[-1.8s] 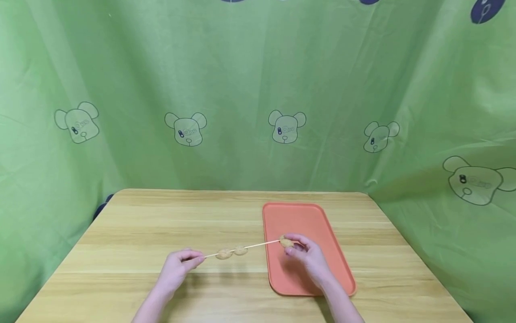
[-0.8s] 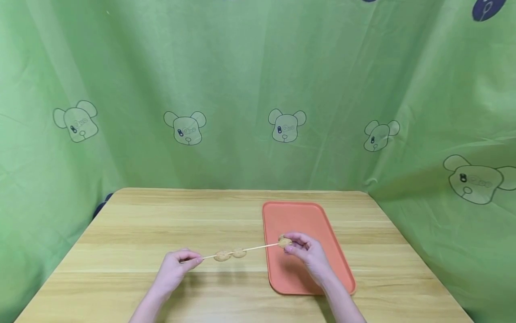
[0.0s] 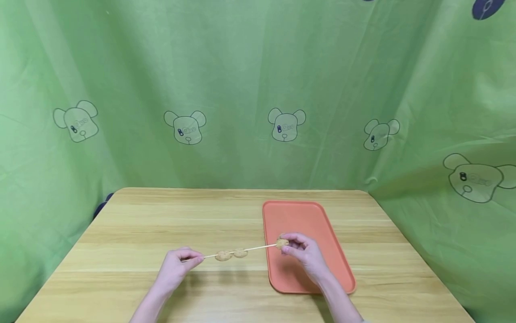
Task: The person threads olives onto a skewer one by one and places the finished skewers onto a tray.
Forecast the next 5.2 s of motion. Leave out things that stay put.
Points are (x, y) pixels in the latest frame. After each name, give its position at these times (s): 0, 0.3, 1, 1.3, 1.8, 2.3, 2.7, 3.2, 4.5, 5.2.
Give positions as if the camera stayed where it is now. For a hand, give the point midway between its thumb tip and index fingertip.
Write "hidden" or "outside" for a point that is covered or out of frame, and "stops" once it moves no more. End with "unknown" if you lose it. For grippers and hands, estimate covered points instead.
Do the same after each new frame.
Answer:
wooden skewer with olives: (231, 253) (232, 253) (234, 252) (235, 252) (235, 252) (235, 252) (237, 252) (237, 253) (240, 253) (242, 257)
yellowish olive: (283, 243) (282, 244) (279, 244) (277, 245) (276, 245) (274, 246) (274, 247) (272, 248) (266, 251) (268, 254)
left hand: (218, 257) (218, 257) (219, 257) (220, 257) (221, 256) (221, 256) (222, 256) (223, 256) (225, 256) (229, 260)
right hand: (294, 243) (293, 243) (290, 243) (288, 244) (287, 244) (285, 244) (284, 245) (284, 247) (280, 249) (281, 252)

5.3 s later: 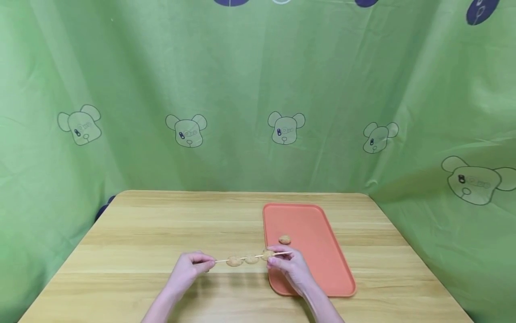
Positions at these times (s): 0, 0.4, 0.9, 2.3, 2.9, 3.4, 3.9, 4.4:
wooden skewer with olives: (243, 258) (243, 259) (238, 255) (230, 252) stops
yellowish olive: (268, 256) (268, 255) (263, 251) (254, 247) stops
left hand: (230, 261) (230, 263) (226, 258) (218, 256) stops
right hand: (281, 253) (280, 253) (296, 241) stops

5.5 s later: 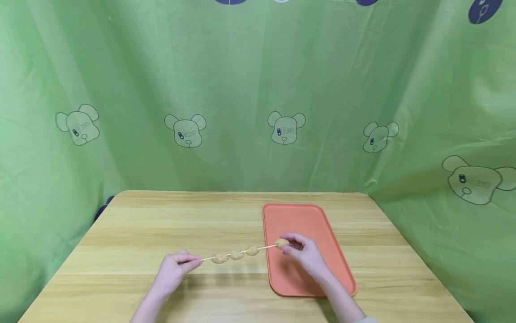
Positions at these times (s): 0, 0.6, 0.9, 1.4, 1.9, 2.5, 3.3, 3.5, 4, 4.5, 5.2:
wooden skewer with olives: (228, 256) (228, 257) (228, 257) (228, 258) (228, 258) (228, 258) (231, 258) (231, 257) (232, 257) (236, 257) (240, 257)
yellowish olive: (252, 251) (252, 253) (252, 253) (253, 253) (251, 254) (253, 255) (255, 255) (256, 254) (257, 254) (261, 255) (264, 256)
left hand: (216, 260) (216, 261) (216, 261) (216, 260) (215, 262) (215, 261) (218, 260) (218, 260) (220, 259) (224, 260) (227, 261)
right hand: (293, 241) (293, 243) (293, 243) (293, 243) (293, 245) (289, 246) (287, 247) (286, 247) (284, 247) (287, 247) (291, 249)

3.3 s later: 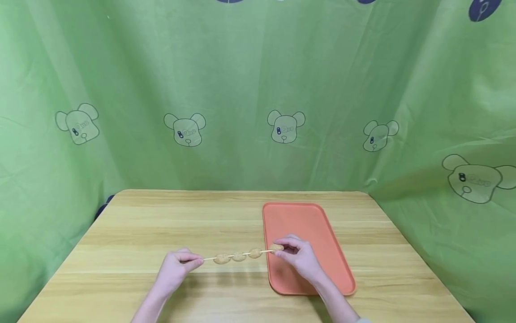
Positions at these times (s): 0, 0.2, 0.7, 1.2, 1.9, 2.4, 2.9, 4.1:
wooden skewer with olives: (231, 257) (231, 256) (232, 256) (236, 256) (240, 256) (249, 257) (268, 254) (286, 261)
yellowish olive: (255, 254) (256, 253) (257, 253) (260, 254) (264, 254) (271, 254) (289, 249) (298, 244)
yellowish olive: (277, 248) (276, 248) (274, 248) (276, 250) (278, 252) (285, 250) (301, 244) (304, 236)
left hand: (218, 259) (218, 259) (219, 258) (224, 259) (227, 260) (237, 260) (254, 259) (279, 289)
right hand: (287, 246) (286, 246) (284, 246) (287, 246) (291, 248) (297, 246) (315, 239) (318, 227)

